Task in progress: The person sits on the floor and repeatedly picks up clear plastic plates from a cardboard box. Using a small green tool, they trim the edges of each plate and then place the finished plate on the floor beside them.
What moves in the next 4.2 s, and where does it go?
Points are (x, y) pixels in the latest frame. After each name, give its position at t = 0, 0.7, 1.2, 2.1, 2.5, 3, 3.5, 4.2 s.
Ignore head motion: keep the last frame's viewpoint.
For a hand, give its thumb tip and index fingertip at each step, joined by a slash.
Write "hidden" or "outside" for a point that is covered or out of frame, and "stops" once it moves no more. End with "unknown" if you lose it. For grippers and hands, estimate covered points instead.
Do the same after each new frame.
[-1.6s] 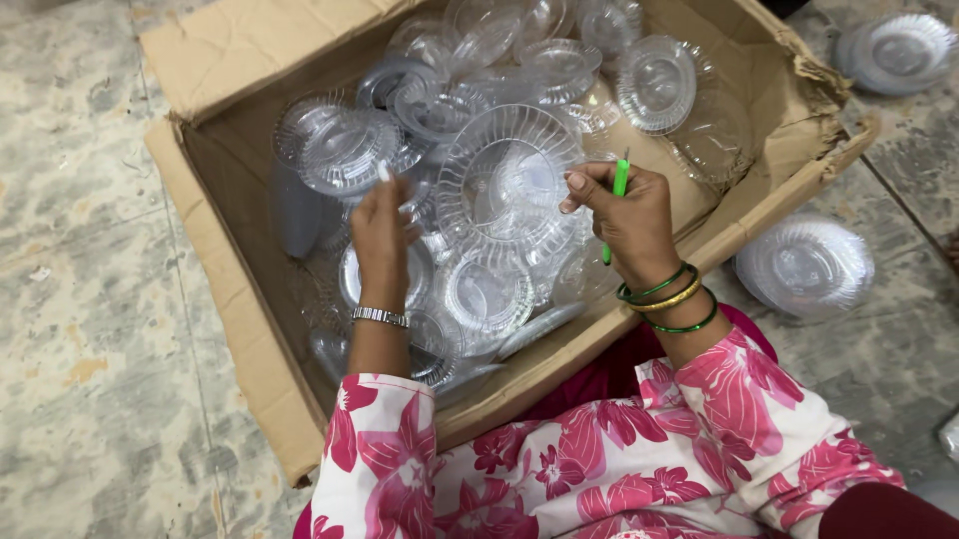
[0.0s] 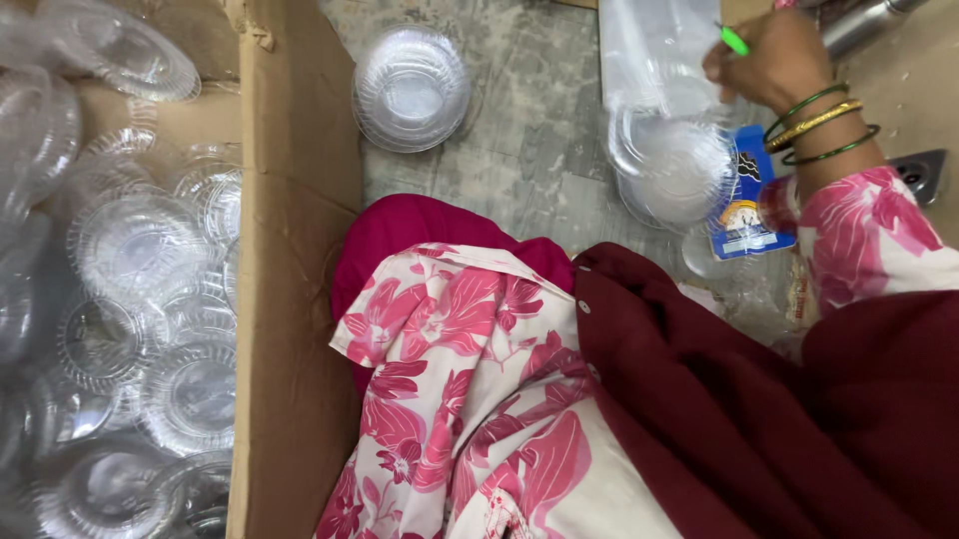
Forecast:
small green trimming tool: (736, 42) (581, 65) (500, 298) (547, 103) (584, 127) (582, 116) (506, 142) (132, 176)
clear ribbed plastic plate: (671, 132) (722, 175) (819, 259) hidden hidden hidden hidden hidden
clear ribbed plastic plate: hidden (323, 387) (404, 393) (705, 144) (705, 144) (705, 144) (705, 144) hidden
left hand: (79, 490)/(19, 525) outside/(207, 409) outside/(352, 449) (443, 370)/(418, 355) (455, 258)/(450, 265) (374, 327)/(339, 324) (115, 413)/(67, 456) (56, 411)/(49, 424)
right hand: (712, 69)/(712, 72) (529, 90)/(537, 94) (475, 362)/(451, 356) (509, 78)/(509, 94) (553, 107)/(538, 113) (549, 95)/(529, 95) (455, 122)/(441, 126) (68, 219)/(54, 219)

